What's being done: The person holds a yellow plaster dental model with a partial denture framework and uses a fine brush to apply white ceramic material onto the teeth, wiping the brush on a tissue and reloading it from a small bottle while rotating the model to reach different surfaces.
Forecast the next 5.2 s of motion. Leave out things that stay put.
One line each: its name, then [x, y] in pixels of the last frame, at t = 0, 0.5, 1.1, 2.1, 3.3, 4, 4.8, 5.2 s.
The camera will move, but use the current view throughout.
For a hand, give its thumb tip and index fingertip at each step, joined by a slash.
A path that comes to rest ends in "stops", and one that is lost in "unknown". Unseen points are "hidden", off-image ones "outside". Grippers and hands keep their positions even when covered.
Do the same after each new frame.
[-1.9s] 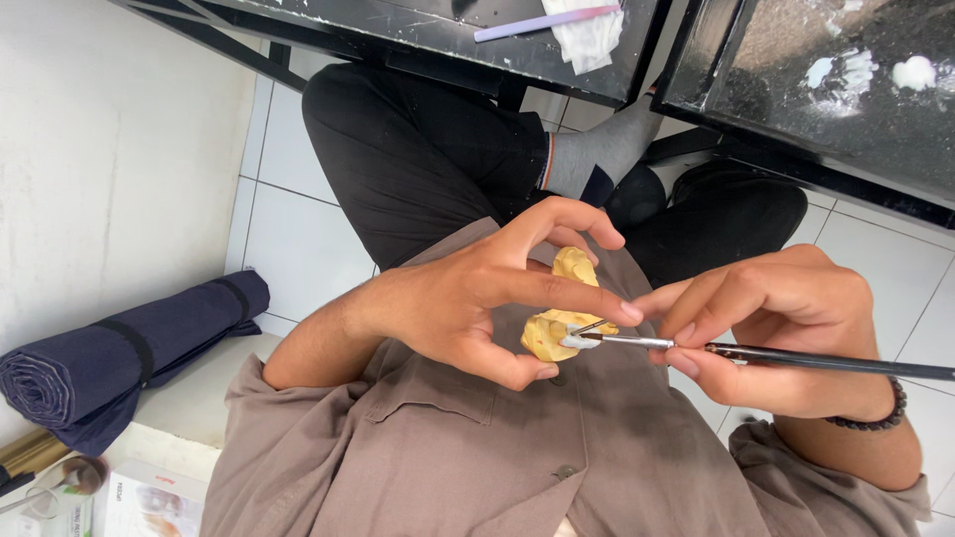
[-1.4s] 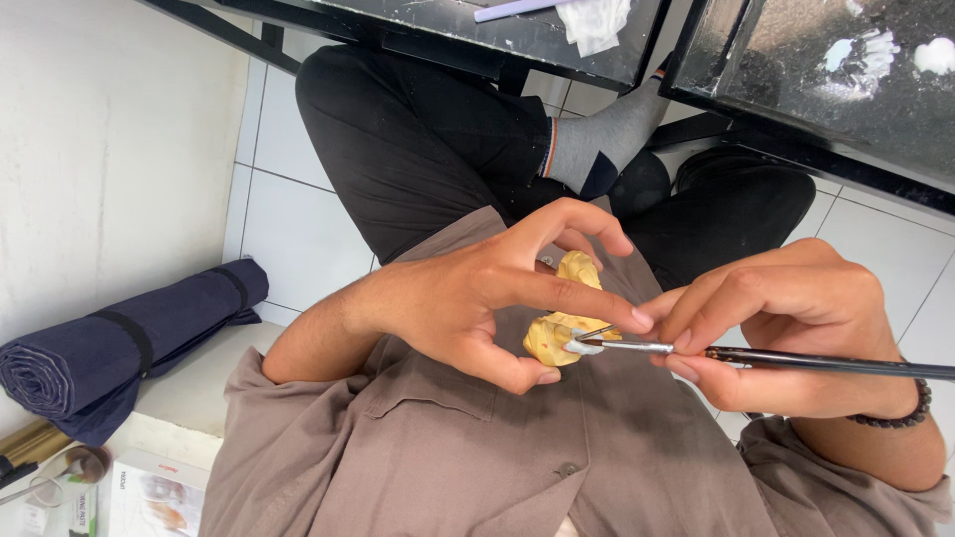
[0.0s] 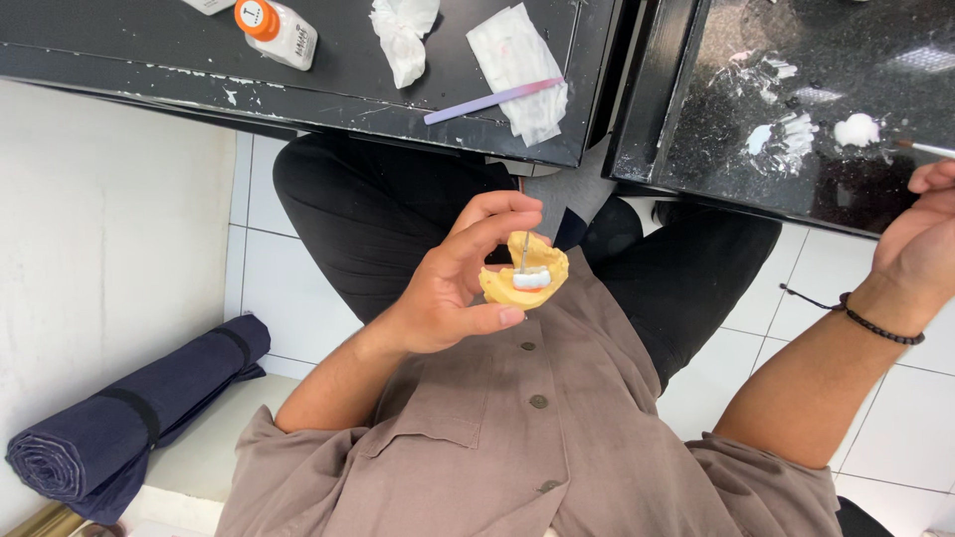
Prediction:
yellow plaster dental model with white teeth: [524, 276] [543, 292] [549, 312] [505, 447] [511, 422] [490, 417] [550, 356] [546, 349]
fine brush with black handle: [951, 165] [943, 152] [805, 347] [804, 489] [737, 465] [939, 259] outside outside
left hand: [517, 319]/[534, 223] [532, 337]/[551, 240] [564, 346]/[574, 376] [464, 480]/[517, 387] [479, 452]/[553, 366] [456, 451]/[521, 366] [517, 388]/[579, 309] [515, 384]/[559, 294]

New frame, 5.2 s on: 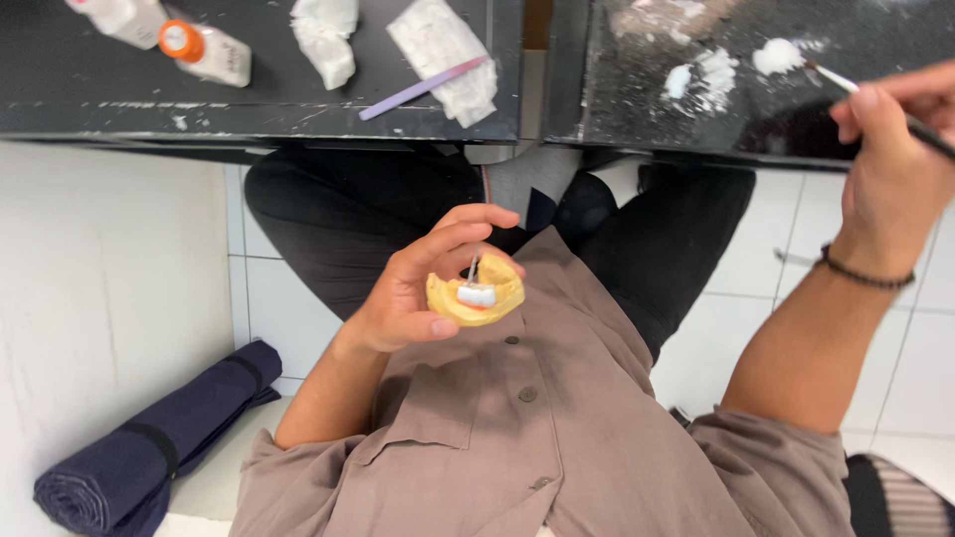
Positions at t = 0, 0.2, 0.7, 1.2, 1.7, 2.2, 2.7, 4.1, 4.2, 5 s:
yellow plaster dental model with white teeth: [476, 292] [476, 281] [473, 318] [468, 323] [467, 326] [466, 328] [464, 337] stops
fine brush with black handle: [918, 130] [798, 281] [610, 406] [608, 413] [608, 419] [608, 425] [603, 436] [606, 447] [606, 447] [609, 456]
left hand: [449, 333]/[482, 235] [467, 329]/[464, 223] [477, 366]/[450, 271] [477, 369]/[448, 280] unknown
right hand: [867, 96]/[876, 99] [749, 234]/[773, 229] [556, 360]/[578, 355] [551, 356]/[571, 354] [549, 358]/[571, 358] [550, 364]/[572, 364] [547, 383]/[572, 380] [538, 385]/[565, 380] [537, 385]/[563, 378] [548, 392]/[573, 390]

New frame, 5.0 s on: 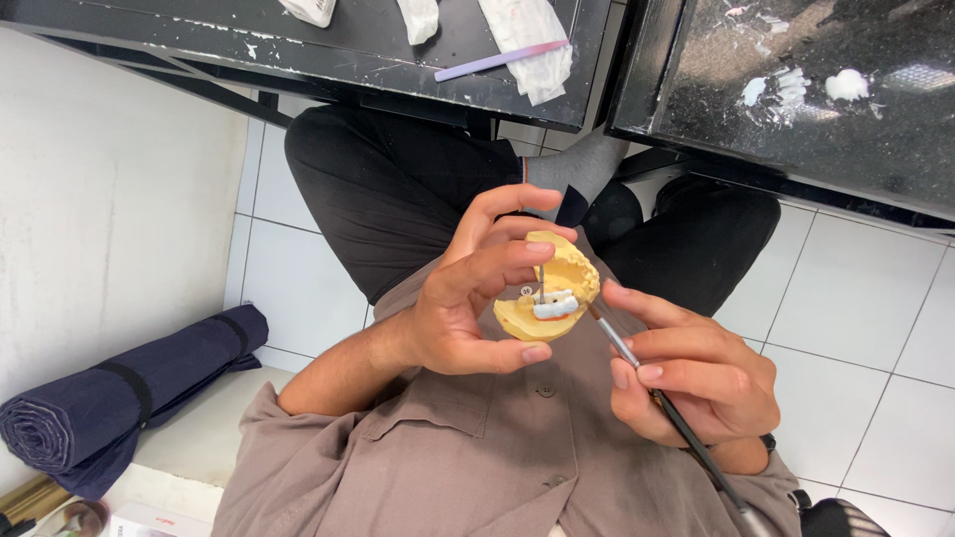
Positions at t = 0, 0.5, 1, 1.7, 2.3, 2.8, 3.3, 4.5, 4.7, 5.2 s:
yellow plaster dental model with white teeth: [551, 288] [555, 286] [556, 287] [555, 290] [555, 291] [556, 290] [555, 297] [544, 304] stops
fine brush with black handle: [682, 425] [667, 426] [670, 427] [672, 428] [670, 428] [667, 425] [694, 425] [706, 408] [705, 411] [706, 418]
left hand: [543, 353]/[547, 258] [559, 345]/[557, 273] [558, 348]/[558, 275] [546, 349]/[555, 257] [548, 351]/[558, 262] [550, 353]/[563, 258] [538, 350]/[555, 253] [516, 341]/[564, 250] stops
right hand: [616, 359]/[651, 355] [601, 358]/[638, 355] [605, 357]/[641, 355] [603, 358]/[638, 356] [600, 358]/[638, 354] [600, 353]/[636, 351] [634, 358]/[673, 358] [622, 340]/[646, 341] stops

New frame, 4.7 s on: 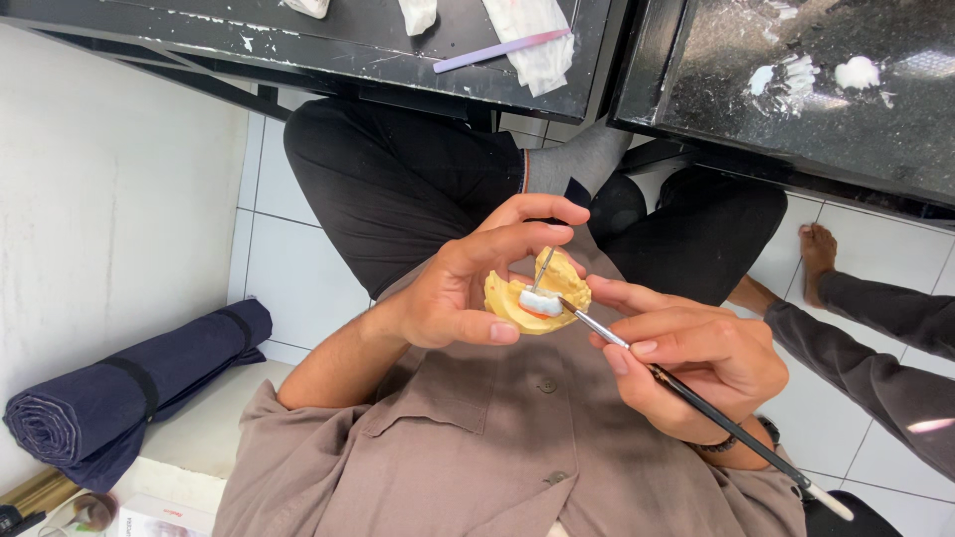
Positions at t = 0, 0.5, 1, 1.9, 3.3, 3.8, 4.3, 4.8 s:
yellow plaster dental model with white teeth: [539, 297] [541, 300] [548, 303] [549, 308] [549, 317] [551, 319] [551, 319] [544, 351]
fine brush with black handle: [704, 407] [706, 414] [754, 403] [755, 412] [754, 412] [760, 411] [760, 414] [779, 396]
left hand: [512, 336]/[558, 241] [513, 340]/[559, 245] [528, 356]/[580, 341] [535, 362]/[592, 351] [532, 356]/[597, 366] [535, 359]/[596, 369] [534, 358]/[593, 369] [525, 404]/[578, 341]
right hand: [622, 336]/[645, 337] [620, 341]/[646, 342] [651, 357]/[680, 371] [639, 362]/[671, 374] [630, 363]/[660, 379] [637, 360]/[665, 380] [637, 357]/[673, 379] [682, 368]/[706, 373]

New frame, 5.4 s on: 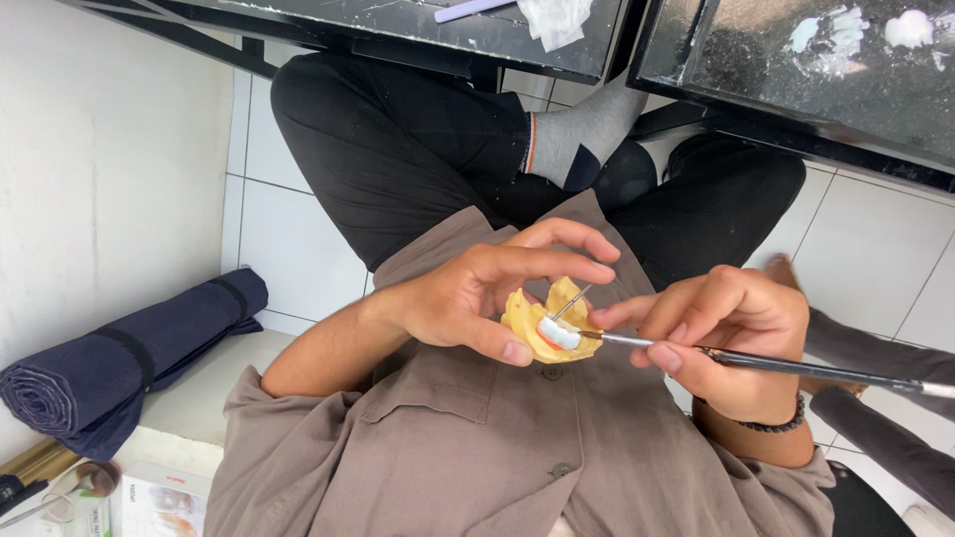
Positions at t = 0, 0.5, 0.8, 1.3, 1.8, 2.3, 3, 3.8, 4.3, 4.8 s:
yellow plaster dental model with white teeth: [552, 324] [552, 327] [553, 329] [557, 295] [559, 294] [559, 296] [560, 296] [530, 320] [531, 324] [539, 308]
fine brush with black handle: [773, 364] [773, 365] [772, 365] [744, 394] [709, 418] [722, 418] [733, 409] [755, 332] [752, 332] [760, 342]
left hand: [520, 366]/[589, 285] [522, 369]/[589, 290] [525, 371]/[590, 293] [532, 340]/[570, 239] [538, 338]/[568, 240] [537, 342]/[571, 247] [535, 344]/[573, 241] [505, 353]/[582, 296] [506, 356]/[584, 303] [513, 345]/[581, 269]
right hand: [661, 338]/[688, 342] [658, 339]/[686, 342] [657, 340]/[687, 344] [667, 335]/[695, 331] [624, 343]/[657, 335] [631, 340]/[659, 336] [653, 333]/[681, 334] [637, 328]/[664, 329] [630, 331]/[659, 329] [674, 307]/[693, 310]

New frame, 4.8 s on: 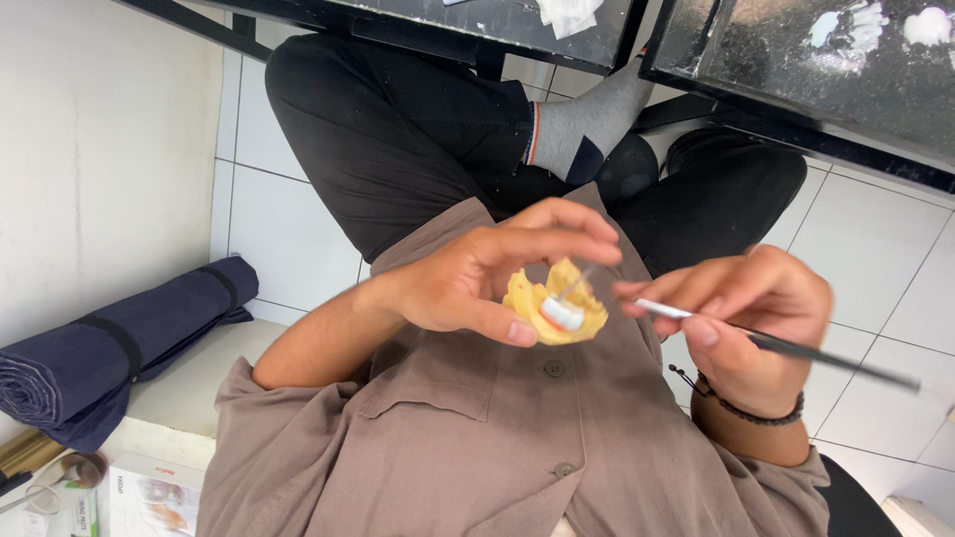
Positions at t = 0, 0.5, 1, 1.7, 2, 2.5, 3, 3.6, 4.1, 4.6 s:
yellow plaster dental model with white teeth: [555, 306] [565, 292] [565, 291] [562, 289] [548, 313] [545, 332] [545, 333] [562, 280] [556, 289] [532, 258]
fine brush with black handle: [776, 343] [743, 397] [742, 397] [744, 392] [758, 370] [762, 328] [760, 331] [737, 348] [810, 358] outside
left hand: [528, 343]/[597, 267] [539, 336]/[587, 241] [540, 338]/[589, 240] [535, 335]/[584, 237] [520, 348]/[594, 279] [521, 358]/[596, 307] [523, 361]/[598, 307] [549, 331]/[587, 227] [533, 345]/[573, 230] [522, 311]/[525, 166]
right hand: [690, 307]/[708, 310] [653, 329]/[676, 325] [652, 331]/[669, 328] [660, 327]/[681, 325] [661, 335]/[673, 334] [654, 327]/[681, 327] [646, 334]/[676, 332] [680, 303]/[674, 271] [841, 328]/[729, 269] outside

